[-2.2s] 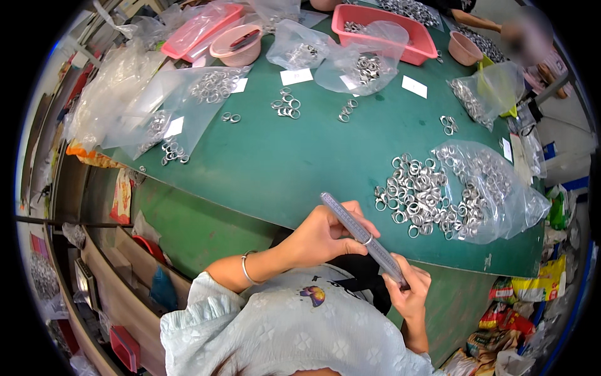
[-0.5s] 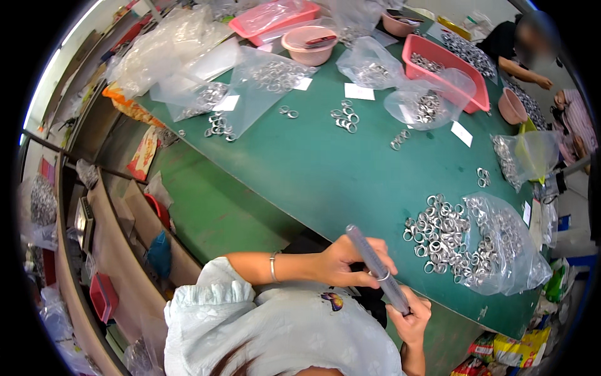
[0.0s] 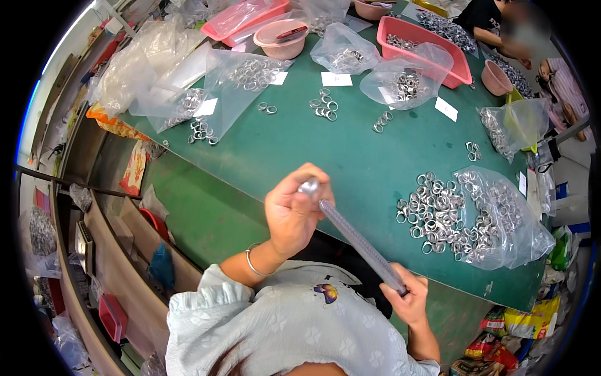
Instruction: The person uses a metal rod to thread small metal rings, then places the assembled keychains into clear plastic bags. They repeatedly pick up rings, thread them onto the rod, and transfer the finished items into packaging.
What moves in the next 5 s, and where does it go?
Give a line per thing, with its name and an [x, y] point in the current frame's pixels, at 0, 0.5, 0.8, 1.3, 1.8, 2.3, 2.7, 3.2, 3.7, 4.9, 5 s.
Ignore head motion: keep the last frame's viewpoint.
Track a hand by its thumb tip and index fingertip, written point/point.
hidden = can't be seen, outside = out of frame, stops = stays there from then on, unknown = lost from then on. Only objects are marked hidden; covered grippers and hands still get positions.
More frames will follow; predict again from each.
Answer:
tapered metal sizing rod: [362, 246] [395, 228] [441, 223] [450, 231] [403, 233] [403, 240] [401, 242] [397, 245] [379, 246] [398, 244] [397, 241]
silver metal ring: [309, 187] [220, 143] stops
silver metal ring: hidden hidden hidden [418, 187] [389, 179] [388, 190] [391, 215] [395, 242] [391, 244] [347, 154] [332, 134]
left hand: [304, 199]/[332, 182] [231, 146]/[223, 138] [303, 176]/[292, 160] [412, 186]/[412, 183] [387, 175]/[390, 166] [381, 201]/[391, 184] [387, 219]/[400, 204] [388, 251]/[400, 234] [381, 259]/[389, 239] [348, 164]/[349, 152] [331, 144]/[333, 132]
right hand: [383, 286]/[388, 266] [402, 266]/[409, 250] [429, 264]/[438, 252] [434, 269]/[443, 259] [404, 275]/[413, 259] [403, 278]/[415, 262] [404, 282]/[413, 265] [401, 284]/[410, 268] [396, 285]/[407, 267] [408, 279]/[416, 263] [405, 277]/[414, 262]

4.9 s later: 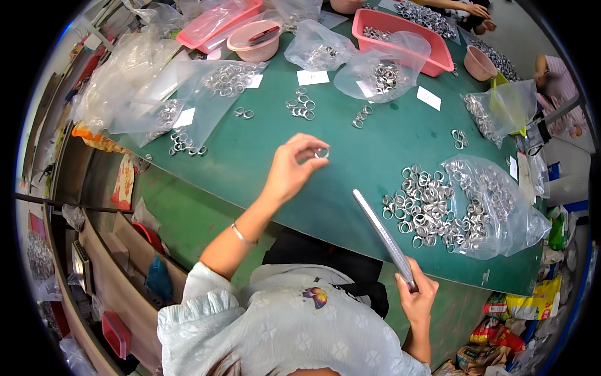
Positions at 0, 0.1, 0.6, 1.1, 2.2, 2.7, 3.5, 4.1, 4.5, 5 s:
tapered metal sizing rod: [386, 239] [385, 236] [384, 236] [382, 234] [418, 230] [398, 245] [374, 247] [364, 252] stops
silver metal ring: [321, 153] [307, 133] [263, 153] [207, 157] stops
silver metal ring: hidden hidden hidden hidden [391, 185] [373, 201] [389, 255] [386, 262] stops
left hand: [327, 162]/[326, 150] [309, 143]/[310, 131] [268, 159]/[264, 146] [225, 160]/[211, 148] [385, 179]/[395, 175] [365, 190]/[378, 190] [379, 266]/[393, 248] [376, 276]/[388, 256] [376, 283]/[388, 262] [374, 280]/[387, 260]
right hand: [400, 274]/[407, 257] [397, 272]/[405, 256] [396, 270]/[402, 253] [394, 268]/[401, 251] [417, 270]/[428, 256] [407, 279]/[418, 261] [393, 287]/[406, 267] stops

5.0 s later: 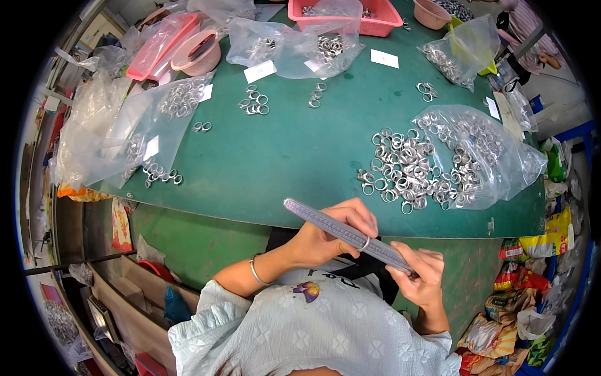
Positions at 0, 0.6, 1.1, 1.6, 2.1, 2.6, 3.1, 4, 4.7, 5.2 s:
tapered metal sizing rod: [351, 236] [349, 220] [367, 212] [366, 209] [366, 204] [367, 202] [373, 201] [424, 187] [388, 196] [384, 207]
silver metal ring: [365, 243] [354, 225] [250, 176] [208, 140] [208, 136] stops
silver metal ring: hidden hidden hidden hidden hidden hidden hidden [375, 139] [348, 137] [352, 172]
clear plastic bag of rings: [176, 107] [176, 107] [176, 107] [176, 107] [174, 110] [173, 110] [163, 86] [175, 107] stops
left hand: [360, 262]/[371, 237] [358, 239]/[363, 219] [264, 181]/[257, 164] [219, 142]/[209, 135] [199, 134]/[189, 125] [169, 155]/[158, 151] [136, 81]/[134, 81] [369, 150]/[372, 136] [345, 145]/[346, 131] [344, 180]/[342, 156]
right hand: [388, 264]/[393, 242] [384, 254]/[389, 231] [390, 246]/[393, 226] [388, 243]/[390, 224] [387, 240]/[389, 220] [387, 237]/[389, 219] [390, 237]/[394, 220] [425, 229]/[434, 214] [402, 241]/[409, 220] [399, 250]/[409, 227]

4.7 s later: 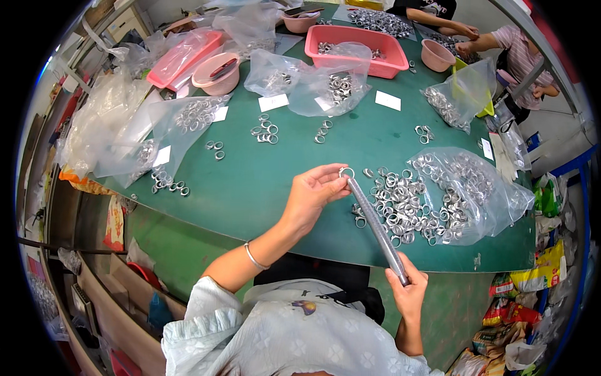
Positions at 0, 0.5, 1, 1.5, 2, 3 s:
tapered metal sizing rod: [378, 229] [374, 239] [353, 251] [347, 256] [344, 256] [348, 250]
silver metal ring: [347, 173] [347, 205] [354, 251] [351, 258] [348, 258] [291, 213]
left hand: [343, 180]/[346, 168] [339, 211]/[339, 190] [354, 261]/[363, 244] [352, 272]/[358, 253] [348, 271]/[354, 253] [294, 222]/[300, 206]
right hand: [388, 271]/[397, 252] [385, 278]/[395, 258] [375, 289]/[385, 267] [374, 289]/[382, 268] [372, 287]/[380, 266] [371, 284]/[375, 265]

